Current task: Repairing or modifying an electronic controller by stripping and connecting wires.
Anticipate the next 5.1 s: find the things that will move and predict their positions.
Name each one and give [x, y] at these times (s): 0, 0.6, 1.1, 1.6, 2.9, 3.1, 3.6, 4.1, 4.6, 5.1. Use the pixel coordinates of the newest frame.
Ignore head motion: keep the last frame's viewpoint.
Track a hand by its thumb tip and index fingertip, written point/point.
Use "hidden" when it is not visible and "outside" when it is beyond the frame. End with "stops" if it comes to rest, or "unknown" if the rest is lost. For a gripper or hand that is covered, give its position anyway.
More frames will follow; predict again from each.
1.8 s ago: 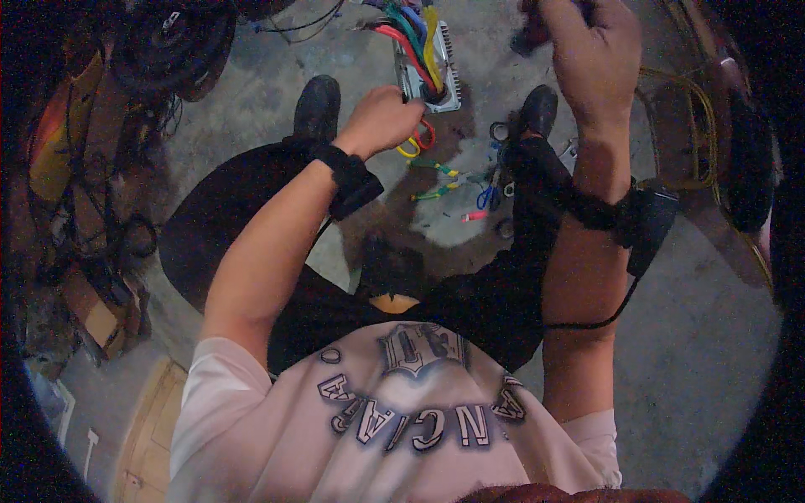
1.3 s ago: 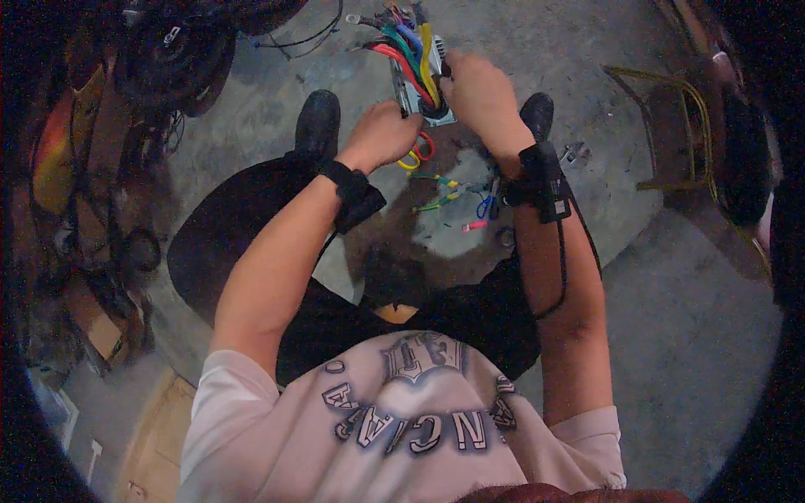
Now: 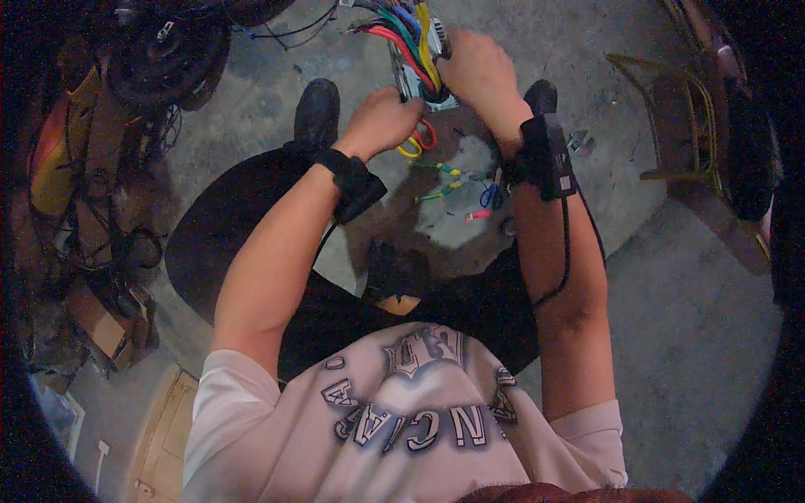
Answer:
silver controller with colored wires: [418, 65] [417, 65] [419, 66] [424, 65] [429, 66] [430, 67] [431, 68] [434, 67] [430, 68] [437, 68]
red and black screwdriver: hidden hidden hidden [499, 37] [464, 18] [467, 19] [456, 21] [457, 18] [460, 22] [462, 26]
left hand: [416, 100]/[402, 106] [423, 107]/[397, 117] [423, 107]/[403, 114] [422, 110]/[409, 115] [426, 112]/[408, 118] [427, 114]/[409, 118] [430, 114]/[411, 120] [430, 114]/[419, 118] [429, 117]/[407, 121] [436, 115]/[415, 119]
right hand: [444, 61]/[453, 53] [443, 59]/[452, 56] [440, 60]/[450, 55] outside outside outside outside outside outside outside

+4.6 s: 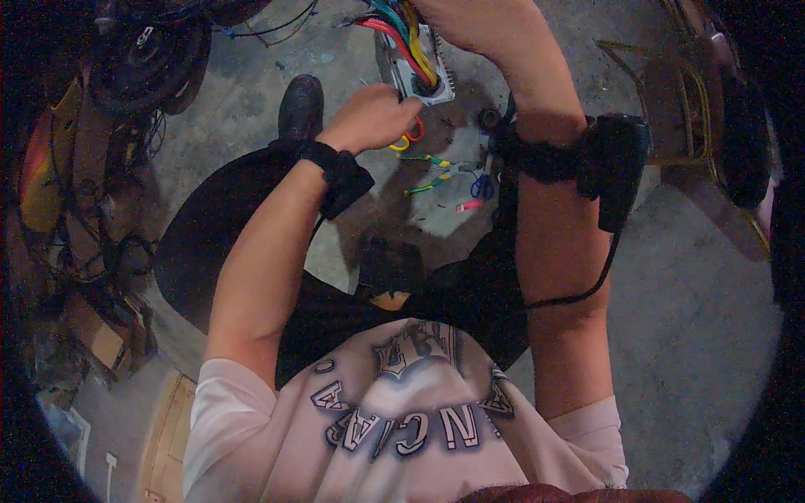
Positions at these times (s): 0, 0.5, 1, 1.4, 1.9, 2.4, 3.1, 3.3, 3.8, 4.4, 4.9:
red and black screwdriver: [441, 4] [444, 8] [431, 15] [435, 15] [440, 15] [439, 12] [444, 12] [446, 13] [449, 13] [455, 9] [440, 41]
left hand: [414, 108]/[391, 113] [421, 106]/[399, 111] [411, 111]/[405, 111] [415, 111]/[411, 112] [413, 115]/[407, 111] [417, 108]/[404, 112] [420, 110]/[400, 113] [419, 110]/[397, 114] [421, 104]/[396, 115] [418, 108]/[395, 114] [417, 106]/[388, 117]
right hand: outside outside outside outside outside outside outside outside outside [444, 17]/[446, 13] [444, 49]/[444, 45]

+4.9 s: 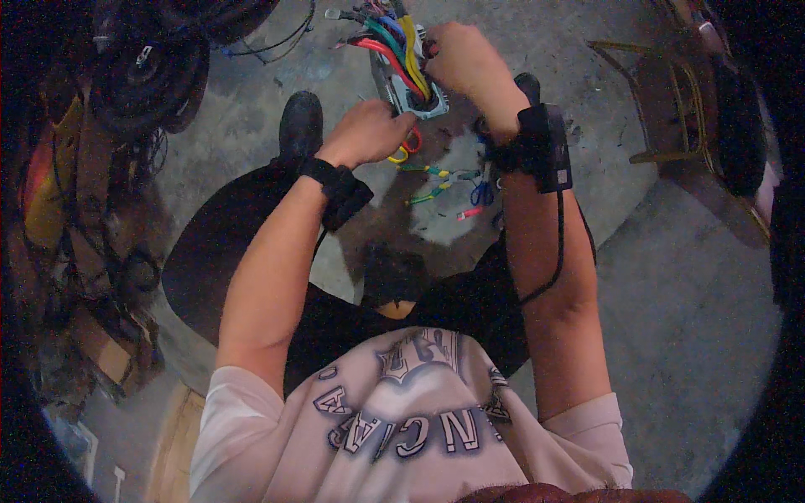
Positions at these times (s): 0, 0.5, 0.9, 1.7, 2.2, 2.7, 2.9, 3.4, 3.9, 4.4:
silver controller with colored wires: [407, 74] [407, 65] [389, 57] [378, 58] [393, 51] [403, 39] [403, 42] [398, 53] [396, 56] [398, 60]
red and black screwdriver: [431, 49] [422, 40] [442, 91] [463, 154] [472, 147] [545, 3] outside outside outside outside
left hand: [412, 115]/[384, 126] [408, 107]/[385, 115] [387, 96]/[369, 110] [370, 98]/[353, 114] [382, 91]/[361, 110] [400, 86]/[388, 97] [406, 90]/[393, 103] [394, 101]/[376, 116] [393, 105]/[372, 120] [391, 108]/[380, 117]
right hand: [436, 57]/[436, 53] [424, 48]/[424, 45] [473, 73]/[475, 72] [462, 127]/[460, 121] [476, 116]/[472, 115] outside unknown

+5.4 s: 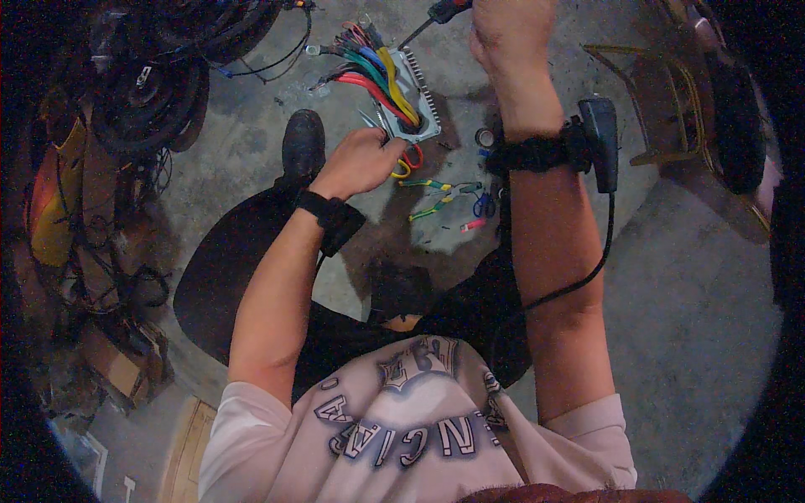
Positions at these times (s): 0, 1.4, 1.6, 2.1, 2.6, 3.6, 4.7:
red and black screwdriver: [445, 9] [426, 14] [423, 19] [426, 30] [429, 17] [428, 33] [431, 37]
right hand: outside outside outside [433, 6]/outside [408, 14]/[441, 4] [444, 21]/[477, 21] [447, 25]/[474, 21]

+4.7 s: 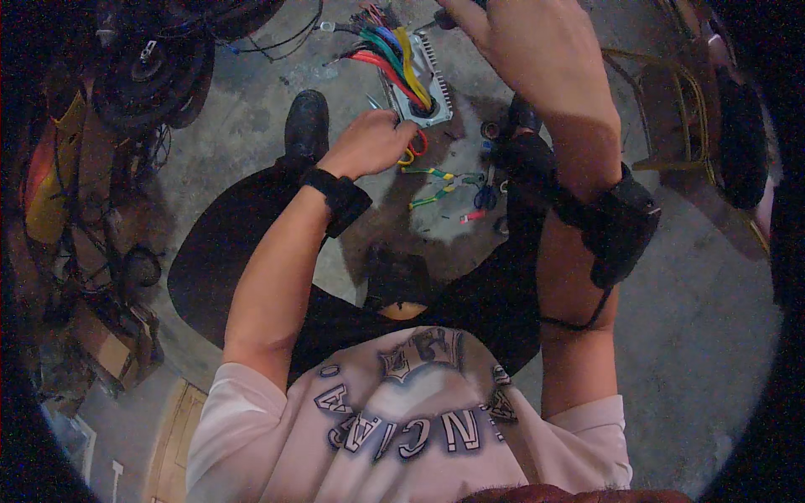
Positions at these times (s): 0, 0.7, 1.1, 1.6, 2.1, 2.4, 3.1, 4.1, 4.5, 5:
red and black screwdriver: [447, 18] [446, 19] [446, 27] [444, 13] [468, 9] [466, 14] [455, 11] [446, 13] stops
right hand: [463, 6]/[489, 4] [457, 11]/[479, 9] [469, 9]/[489, 2] outside [467, 3]/outside [464, 16]/[480, 7] outside [439, 10]/outside [462, 10]/[480, 3] [464, 6]/[494, 3]

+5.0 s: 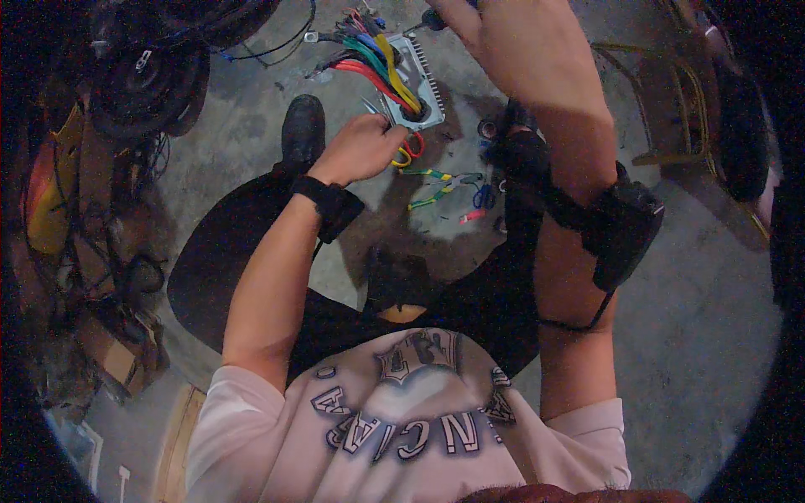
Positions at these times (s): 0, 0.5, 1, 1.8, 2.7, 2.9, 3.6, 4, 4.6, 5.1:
silver controller with colored wires: [407, 80] [411, 79] [411, 79] [411, 76] [420, 79] [423, 79] [415, 78] [421, 81] [423, 85] [423, 77]
red and black screwdriver: [434, 18] [438, 11] [446, 7] hidden hidden hidden [445, 26] [467, 33] [477, 27] hidden
left hand: [403, 129]/[384, 138] [409, 126]/[388, 135] [406, 127]/[388, 131] [397, 122]/[391, 125] [401, 105]/[390, 116] [402, 107]/[397, 115] [397, 111]/[391, 120] [408, 114]/[391, 130] [411, 118]/[396, 129] [409, 112]/[397, 118]
right hand: [453, 4]/[486, 1] [452, 2]/outside [444, 5]/outside outside outside outside [463, 11]/[481, 2] [482, 18]/[511, 15] [477, 23]/[494, 16] [473, 24]/outside

